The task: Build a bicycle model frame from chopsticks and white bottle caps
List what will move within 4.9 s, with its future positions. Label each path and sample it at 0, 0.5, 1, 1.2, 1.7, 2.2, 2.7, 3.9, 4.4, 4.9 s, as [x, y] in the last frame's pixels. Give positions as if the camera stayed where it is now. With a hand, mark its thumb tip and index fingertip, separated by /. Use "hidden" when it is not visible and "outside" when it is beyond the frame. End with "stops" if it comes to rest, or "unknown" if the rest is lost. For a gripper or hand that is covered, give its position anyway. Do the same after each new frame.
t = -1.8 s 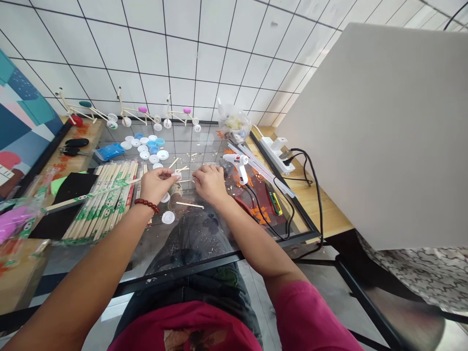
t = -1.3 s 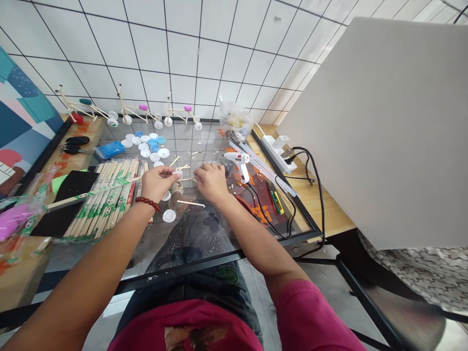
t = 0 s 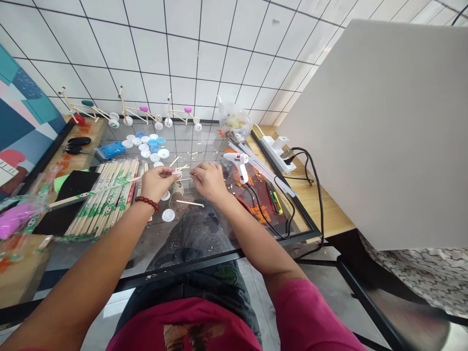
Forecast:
short chopstick piece: hidden [197, 183] [197, 183] [197, 181] [197, 167] [194, 171] stops
right hand: [193, 176]/[189, 175] [207, 176]/[205, 179] [198, 179]/[201, 181] [200, 183]/[200, 183] [199, 170]/[196, 169] [194, 174]/[192, 173] stops

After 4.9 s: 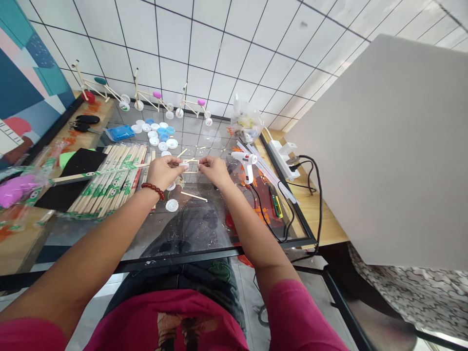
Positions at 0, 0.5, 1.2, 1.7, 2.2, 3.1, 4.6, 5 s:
white bottle-cap wheel with chopstick fork: [184, 166] [184, 166] [184, 165] [184, 165] [183, 164] [183, 165] [187, 164] [185, 156]
short chopstick piece: [198, 166] [200, 165] [200, 176] [201, 184] [201, 184] [201, 184] [201, 184] [202, 177]
left hand: [190, 169]/[182, 165] [190, 168]/[182, 165] [190, 168]/[182, 165] [189, 168]/[182, 165] [190, 165]/[181, 161] [191, 165]/[182, 163] [186, 166]/[185, 164] [184, 158]/[181, 156]
right hand: [198, 166]/[196, 167] [200, 165]/[198, 165] [203, 181]/[199, 181] [203, 179]/[200, 182] [205, 168]/[201, 163] [204, 169]/[202, 166] [203, 177]/[202, 179] [203, 181]/[204, 184]

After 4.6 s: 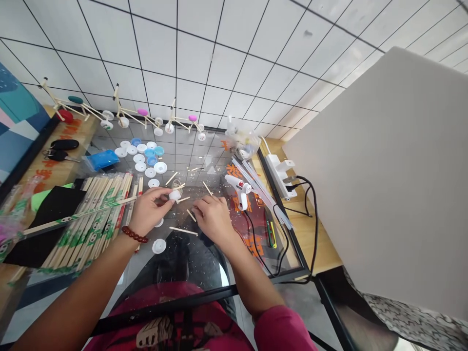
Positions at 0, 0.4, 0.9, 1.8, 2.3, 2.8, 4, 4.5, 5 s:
white bottle-cap wheel with chopstick fork: [175, 195] [171, 193] [169, 196] [166, 192] [167, 196] [169, 196] [175, 201] stops
short chopstick piece: [192, 215] [192, 208] hidden hidden hidden [204, 202] [204, 202] [204, 202] [200, 198]
longer chopstick piece: [184, 231] [184, 231] [184, 231] [184, 231] [182, 227] [181, 223] [214, 197] stops
left hand: [175, 200]/[174, 194] [170, 198]/[168, 191] [167, 200]/[167, 194] [163, 196]/[163, 190] [165, 198]/[166, 192] [166, 200]/[168, 195] [172, 204]/[174, 200] stops
right hand: [194, 208]/[193, 209] [194, 211]/[196, 212] [192, 210]/[192, 212] [185, 204]/[188, 207] [187, 219]/[190, 221] [190, 220]/[191, 222] [220, 195]/[217, 197] [209, 211]/[207, 215] [205, 199]/[205, 200]

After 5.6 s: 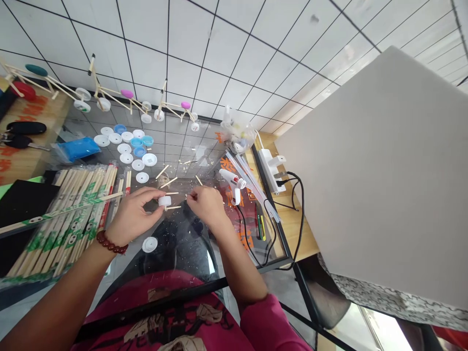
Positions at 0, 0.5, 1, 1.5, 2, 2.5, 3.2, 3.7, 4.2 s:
right hand: [192, 196]/[191, 200] [192, 203]/[189, 203] [188, 203]/[186, 205] [189, 199]/[187, 202] [193, 199]/[184, 197] [188, 201]/[179, 199] [191, 198]/[176, 190] [191, 199]/[178, 192] [192, 203]/[181, 200]

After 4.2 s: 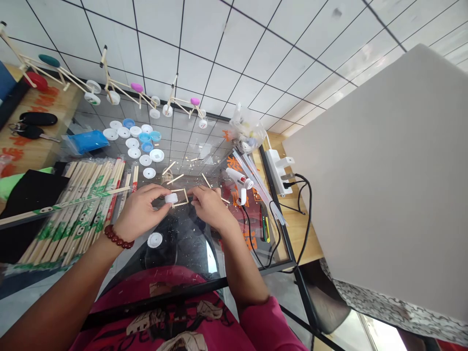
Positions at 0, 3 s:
right hand: [197, 201]/[186, 196] [221, 227]/[217, 224]

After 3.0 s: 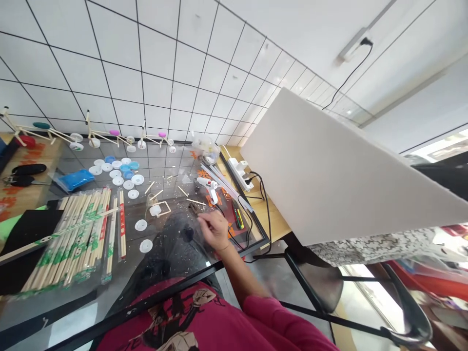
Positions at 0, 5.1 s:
white hot glue gun: [208, 186] [204, 196]
right hand: [199, 219]/[196, 219] [202, 202]/[198, 204]

